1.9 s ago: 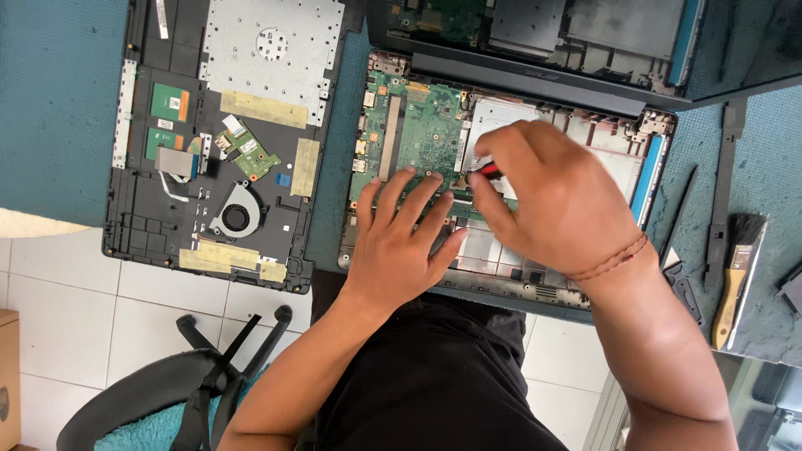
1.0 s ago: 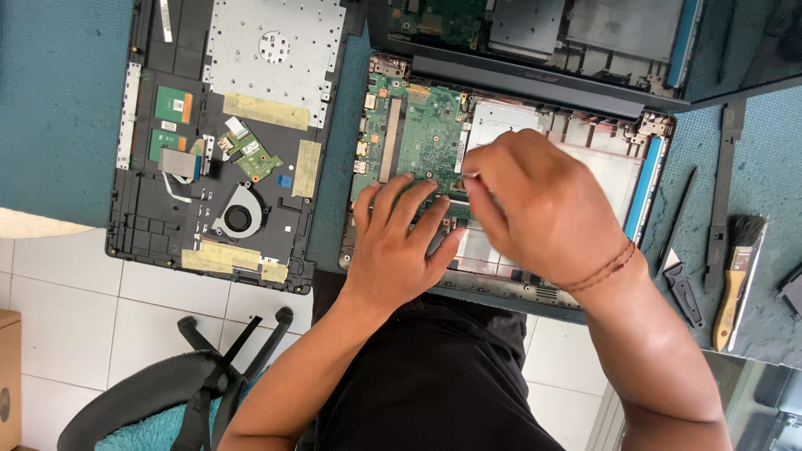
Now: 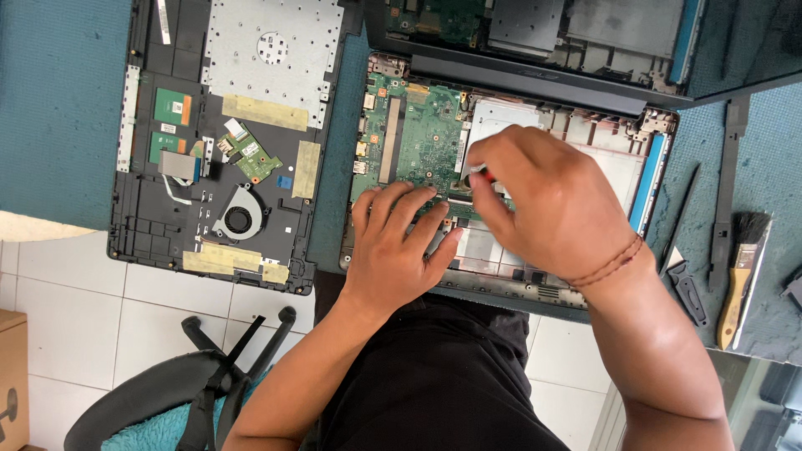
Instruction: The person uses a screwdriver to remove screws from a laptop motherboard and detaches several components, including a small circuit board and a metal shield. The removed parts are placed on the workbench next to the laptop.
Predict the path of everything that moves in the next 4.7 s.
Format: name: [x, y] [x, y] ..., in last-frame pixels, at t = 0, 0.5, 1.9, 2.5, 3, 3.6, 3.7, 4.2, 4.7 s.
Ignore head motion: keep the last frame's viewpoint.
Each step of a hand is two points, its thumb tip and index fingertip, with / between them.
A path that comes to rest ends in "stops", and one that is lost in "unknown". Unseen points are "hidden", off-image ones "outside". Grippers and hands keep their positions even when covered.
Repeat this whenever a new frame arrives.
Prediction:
black and red screwdriver: [482, 175] [481, 174] [490, 173] [519, 175] [533, 225] [518, 241] [517, 242] [511, 244] [533, 200]
left hand: [460, 228]/[443, 209] [460, 228]/[443, 209] [462, 227]/[443, 210] [458, 229]/[444, 208] [468, 251]/[469, 243] [474, 263]/[480, 270] [471, 266]/[480, 270] [476, 260]/[467, 251] [484, 248]/[474, 214]
right hand: [478, 168]/[476, 164] [475, 178]/[478, 156] [475, 169]/[488, 163] [528, 159]/[537, 154] [553, 204]/[560, 203] [537, 220]/[542, 224] [537, 219]/[539, 229] [526, 219]/[532, 228] [547, 187]/[568, 186]

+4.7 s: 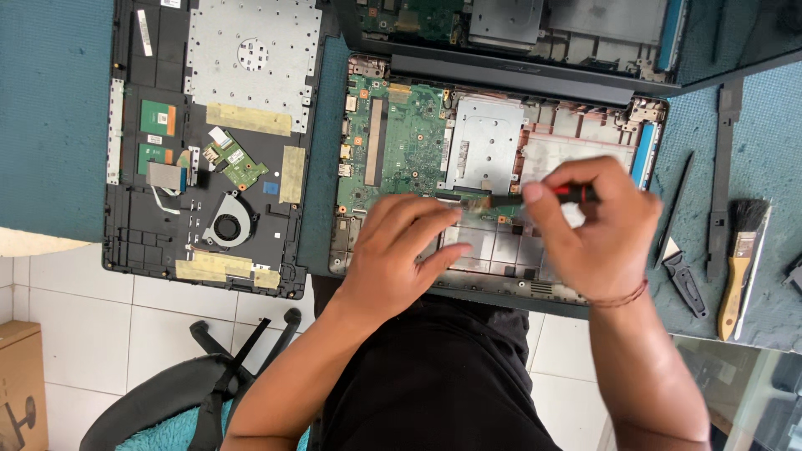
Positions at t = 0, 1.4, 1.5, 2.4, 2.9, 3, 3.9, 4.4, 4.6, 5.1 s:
black and red screwdriver: [516, 199] [467, 98] [460, 101] [465, 104] [470, 97] [462, 92] [477, 92] [463, 107] [478, 90] [464, 108]
left hand: [469, 249]/[456, 215] [497, 235]/[480, 179] [499, 237]/[481, 180] [500, 247]/[481, 179] stops
right hand: [529, 185]/[551, 183] [444, 85]/[478, 85] [448, 97]/[478, 98] [489, 109]/[458, 86] [450, 94]/[477, 84] [468, 76]/[475, 83] [456, 88]/[488, 75] [481, 112]/[457, 95] [469, 82]/[493, 71] [478, 123]/[457, 98]

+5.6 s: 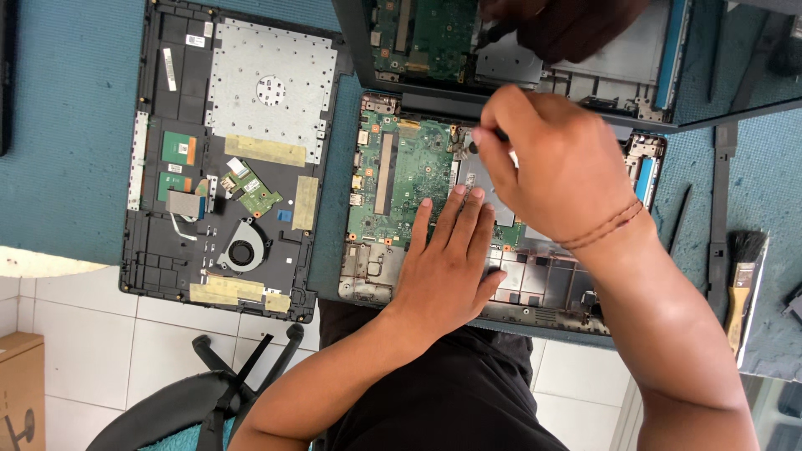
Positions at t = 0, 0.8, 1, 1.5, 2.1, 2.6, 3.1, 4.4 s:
black and red screwdriver: [486, 138] [557, 242] [551, 256] [545, 273] [536, 287] [554, 274] [598, 164] [583, 135]
left hand: [504, 273]/[488, 209] [486, 267]/[476, 245] [487, 276]/[483, 269] [489, 293]/[487, 288] [511, 301]/[510, 289] [530, 276]/[525, 265] [544, 253]/[524, 207] [543, 251]/[524, 194]
right hand: [483, 129]/[500, 130] [587, 221]/[591, 226] [586, 239]/[582, 244] [575, 254]/[572, 261] [560, 269]/[559, 276] [572, 264]/[581, 266] [609, 147]/[631, 155] [559, 132]/[590, 125]

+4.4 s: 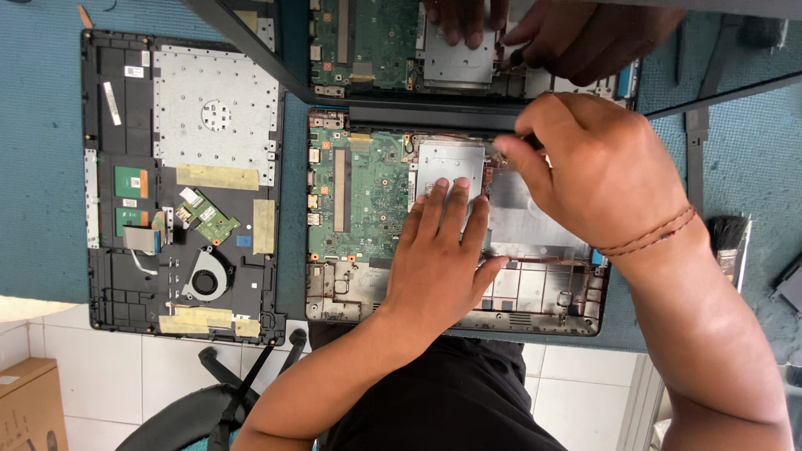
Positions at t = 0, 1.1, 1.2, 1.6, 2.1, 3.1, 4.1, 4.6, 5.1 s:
black and red screwdriver: [525, 140] [505, 150] [501, 160] [497, 162] [511, 157] [508, 157] [514, 160] [529, 148] [529, 154]
right hand: [501, 139]/[532, 130] [506, 141]/[523, 137] [522, 160]/[496, 145] [514, 170]/[495, 151] [511, 138]/[526, 143] [520, 148]/[515, 141] [528, 156]/[518, 143] [513, 136]/[544, 139] [517, 156]/[525, 131]

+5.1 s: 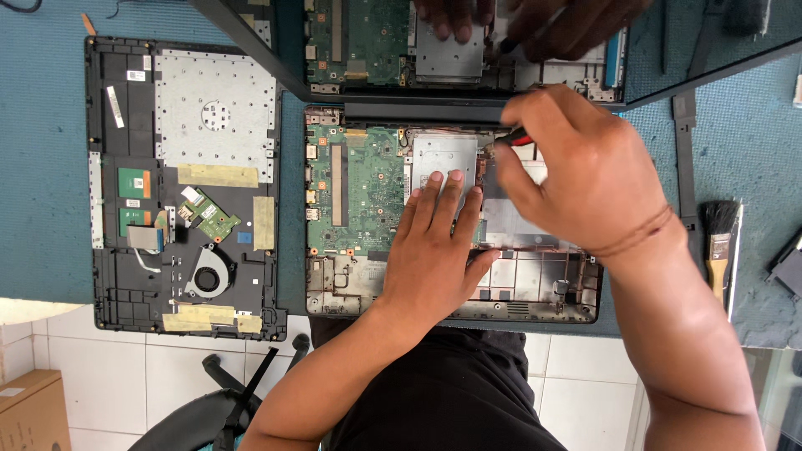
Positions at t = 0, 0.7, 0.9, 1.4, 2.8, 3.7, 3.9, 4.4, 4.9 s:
black and red screwdriver: [515, 138] [564, 174] [554, 232] [513, 273] [525, 286] [538, 219] hidden hidden hidden
left hand: [499, 251]/[475, 191] [497, 252]/[472, 188] [484, 274]/[474, 229] [448, 298]/[449, 295] [462, 305]/[455, 265] [418, 219]/[406, 174] [429, 227]/[426, 157] [428, 224]/[424, 137] [431, 222]/[423, 151]
right hand: [505, 143]/[512, 118] [590, 147]/[602, 148] [576, 208]/[578, 212] [537, 253]/[537, 254] [512, 281]/[509, 270] [497, 213]/[517, 173] [457, 227]/[465, 168] [465, 229]/[477, 153] [466, 231]/[473, 155]

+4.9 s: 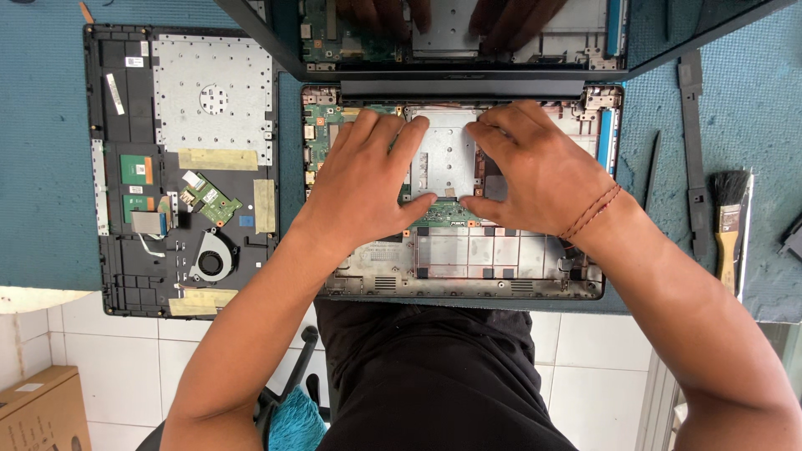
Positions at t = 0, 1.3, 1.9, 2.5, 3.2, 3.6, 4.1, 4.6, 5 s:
silver metal drive caddy: [442, 152] [442, 151] [443, 150] [442, 149] [443, 148] [442, 148] [446, 143] [456, 145] [457, 231]
left hand: [431, 198]/[420, 124] [431, 196]/[414, 126] [433, 193]/[414, 125] [428, 198]/[411, 134] [429, 196]/[414, 134] [395, 154]/[406, 146] [425, 155]/[417, 104] [401, 181]/[427, 133] [423, 234]/[423, 209]
right hand: [467, 207]/[472, 128] [461, 204]/[470, 109] [460, 200]/[471, 108] [462, 200]/[472, 103] [463, 199]/[476, 100] [463, 197]/[477, 100] [461, 186]/[486, 102] [467, 200]/[515, 111] [501, 273]/[487, 180]

